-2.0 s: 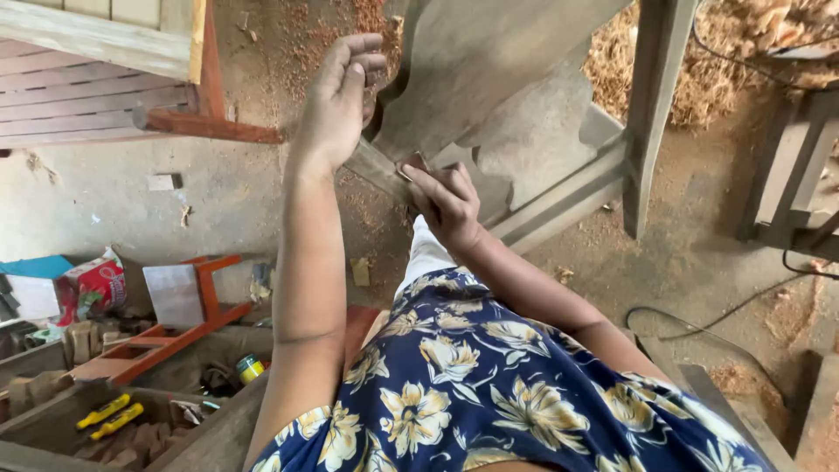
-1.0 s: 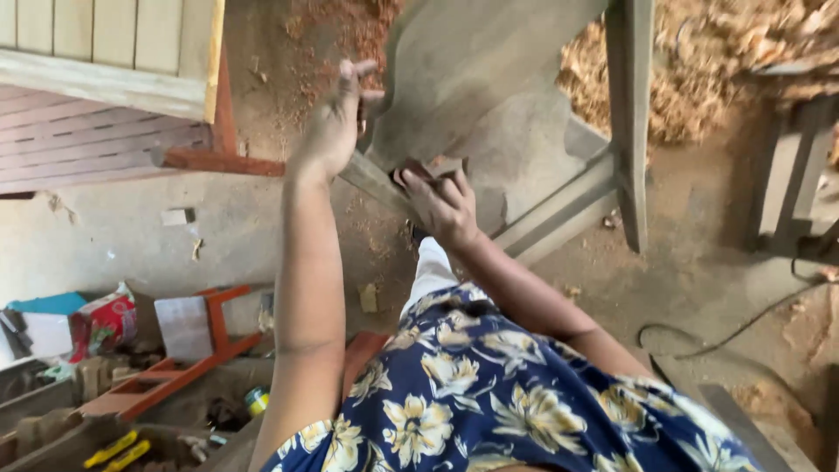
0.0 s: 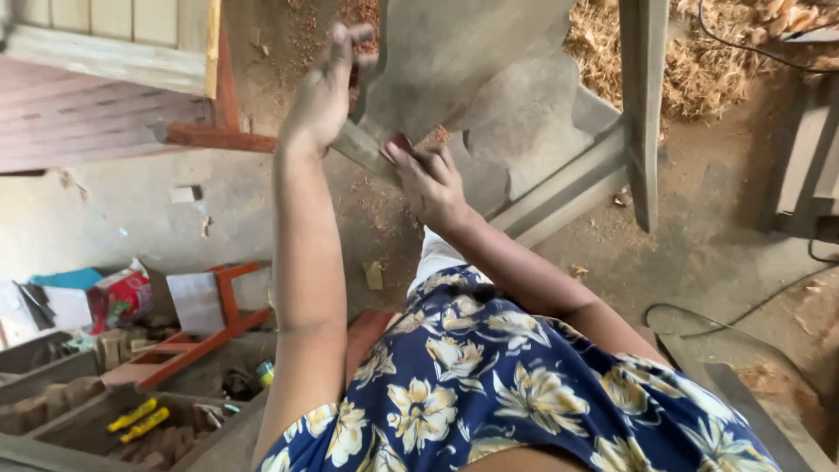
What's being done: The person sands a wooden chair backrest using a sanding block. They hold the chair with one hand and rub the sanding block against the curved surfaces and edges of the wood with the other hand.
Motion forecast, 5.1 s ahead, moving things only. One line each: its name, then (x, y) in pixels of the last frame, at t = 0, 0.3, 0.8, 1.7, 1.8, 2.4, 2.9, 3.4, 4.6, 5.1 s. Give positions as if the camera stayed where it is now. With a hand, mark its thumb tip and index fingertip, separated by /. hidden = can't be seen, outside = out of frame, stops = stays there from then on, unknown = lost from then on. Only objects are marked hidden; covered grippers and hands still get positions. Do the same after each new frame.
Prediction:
wooden chair with carved backrest: (496, 79) (508, 73) (501, 78) (508, 86) (510, 87) (508, 89) (506, 70) (508, 71) (501, 83) (495, 81)
folded reddish-brown sandpaper: (400, 146) (375, 124) (406, 164) (417, 161) (415, 161) (391, 145) (411, 152) (397, 137) (399, 152) (393, 145)
left hand: (338, 32)/(373, 28) (301, 31)/(377, 30) (304, 32)/(383, 31) (329, 44)/(405, 39) (331, 45)/(406, 40) (322, 58)/(390, 35) (330, 36)/(377, 19) (318, 36)/(373, 19) (301, 48)/(374, 24) (301, 40)/(364, 17)
right hand: (394, 162)/(395, 145) (371, 154)/(365, 128) (403, 188)/(410, 174) (415, 175)/(435, 158) (421, 167)/(433, 158) (393, 151)/(401, 144) (414, 152)/(426, 152) (394, 142)/(406, 141) (395, 153)/(420, 157) (391, 152)/(403, 141)

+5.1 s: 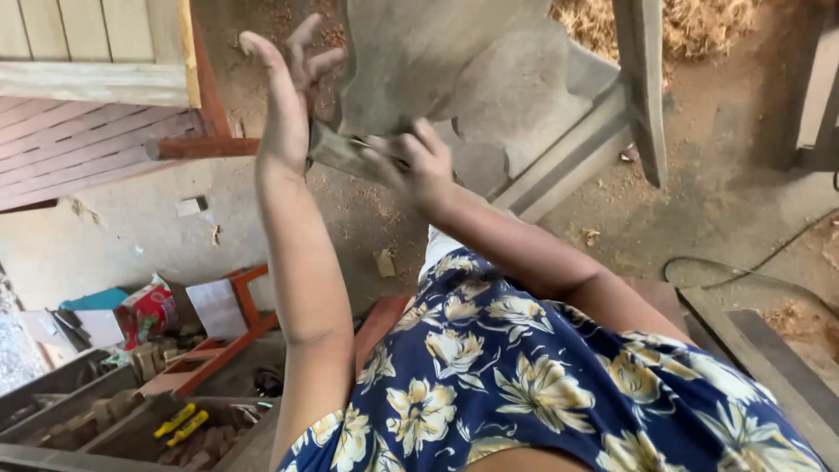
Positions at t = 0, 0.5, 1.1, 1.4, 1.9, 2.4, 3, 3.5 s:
folded reddish-brown sandpaper: (367, 144) (374, 147) (380, 144) (379, 142) (373, 107) (384, 147) (375, 175) (414, 197)
left hand: (247, 52)/(318, 15) (258, 52)/(322, 23) (276, 54)/(331, 21) (271, 53)/(316, 17) (270, 48)/(334, 40) (250, 53)/(320, 9) (211, 76)/(280, 13) (267, 64)/(319, 18)
right hand: (366, 152)/(376, 139) (376, 143)/(403, 148) (373, 139)/(388, 140) (383, 137)/(400, 143) (373, 88)/(394, 94) (377, 152)/(391, 146) (357, 167)/(374, 172) (403, 206)/(403, 210)

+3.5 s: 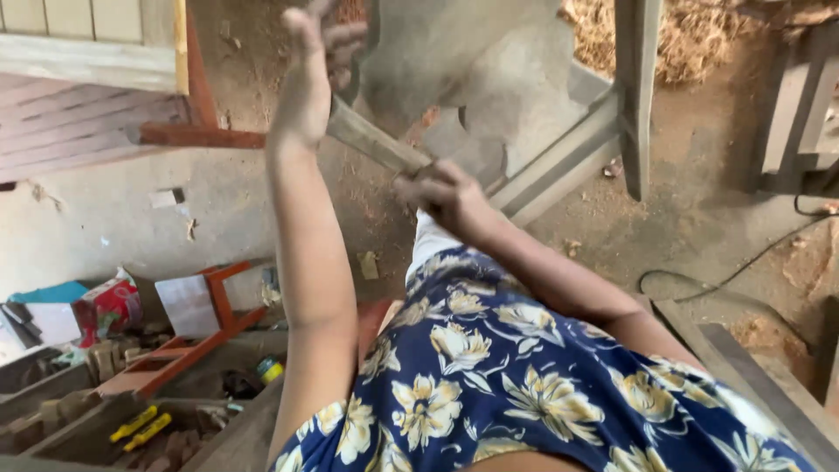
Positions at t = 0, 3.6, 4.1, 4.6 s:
wooden chair with carved backrest: (472, 59) (576, 35) (531, 23) outside
folded reddish-brown sandpaper: (419, 181) hidden (434, 104) (433, 97)
left hand: (289, 26)/outside outside outside outside

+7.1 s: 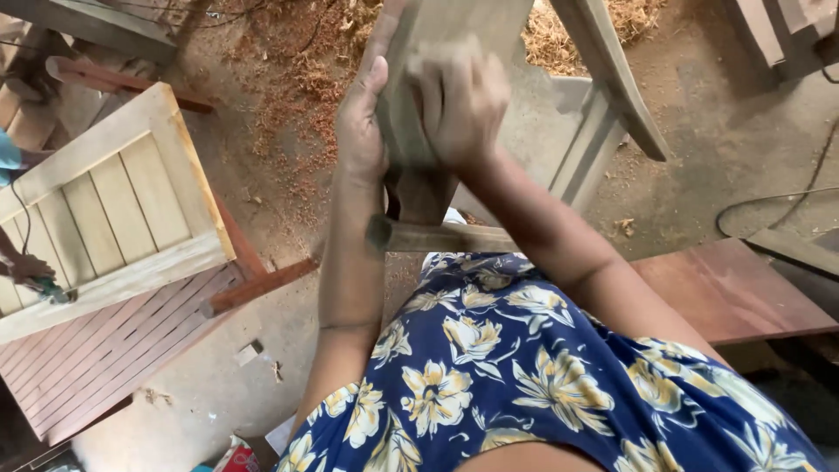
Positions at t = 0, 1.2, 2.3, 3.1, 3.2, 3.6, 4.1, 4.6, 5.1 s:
wooden chair with carved backrest: (514, 85) (499, 92) (459, 89) (527, 107) (530, 111) (521, 107) (483, 112) (480, 90) (489, 103)
folded reddish-brown sandpaper: (419, 92) hidden hidden (441, 107) (441, 112) (454, 112) (440, 175) (398, 132) (437, 185)
left hand: (377, 56)/(397, 10) (387, 61)/(404, 15) (357, 55)/(403, 45) (384, 63)/(416, 54) (384, 64)/(417, 57) (381, 64)/(420, 56) (381, 62)/(421, 24) (372, 62)/(410, 17) (362, 53)/(396, 33)
right hand: (415, 81)/(427, 88) (415, 127)/(407, 117) unknown

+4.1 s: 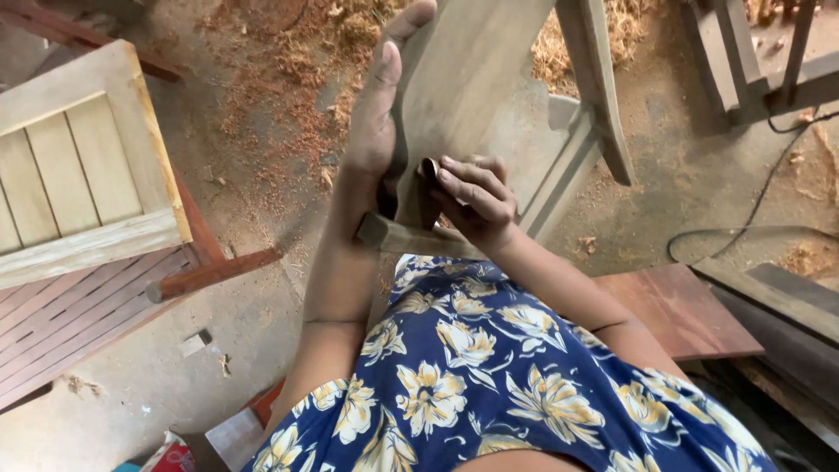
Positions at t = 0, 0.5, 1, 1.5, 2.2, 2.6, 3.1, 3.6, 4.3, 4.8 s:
wooden chair with carved backrest: (488, 111) (486, 90) (487, 104) (467, 96) (464, 102) (463, 92) (462, 98) (467, 101) (472, 94) (463, 91)
folded reddish-brown sandpaper: (431, 172) (394, 122) (427, 182) (424, 167) (413, 181) (400, 150) (392, 182) (402, 207) (400, 193) (383, 151)
left hand: (389, 46)/(433, 12) (378, 45)/(422, 4) (364, 35)/(398, 20) (361, 32)/outside (359, 45)/outside (371, 42)/(399, 1) (354, 42)/outside (369, 46)/outside (367, 44)/(377, 23) (376, 43)/(403, 15)
right hand: (432, 183)/(443, 169) (410, 157)/(409, 142) (432, 175)/(445, 184) (427, 173)/(434, 158) (418, 182)/(425, 175) (415, 171)/(420, 157) (398, 206)/(405, 183) (403, 215)/(408, 204) (408, 191)/(406, 190) (393, 166)/(395, 158)

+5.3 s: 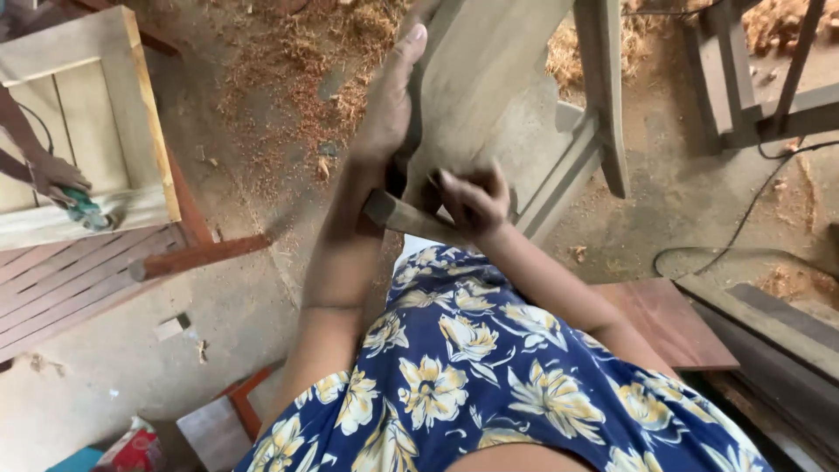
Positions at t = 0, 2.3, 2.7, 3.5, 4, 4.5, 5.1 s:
wooden chair with carved backrest: (498, 98) (474, 50) (442, 71) (598, 110) (554, 163) (529, 153) (561, 140)
folded reddish-brown sandpaper: (437, 181) (449, 95) outside outside (632, 21) (636, 31) (673, 15)
left hand: (419, 38)/(436, 21) (358, 4)/outside (392, 5)/(393, 15) outside (579, 75)/(542, 57) (568, 60)/(538, 34) (568, 42)/(532, 16)
right hand: (446, 181)/(451, 175) (467, 105)/(453, 93) outside (828, 90)/outside (645, 38)/outside (650, 36)/(637, 20) (686, 27)/(680, 2)

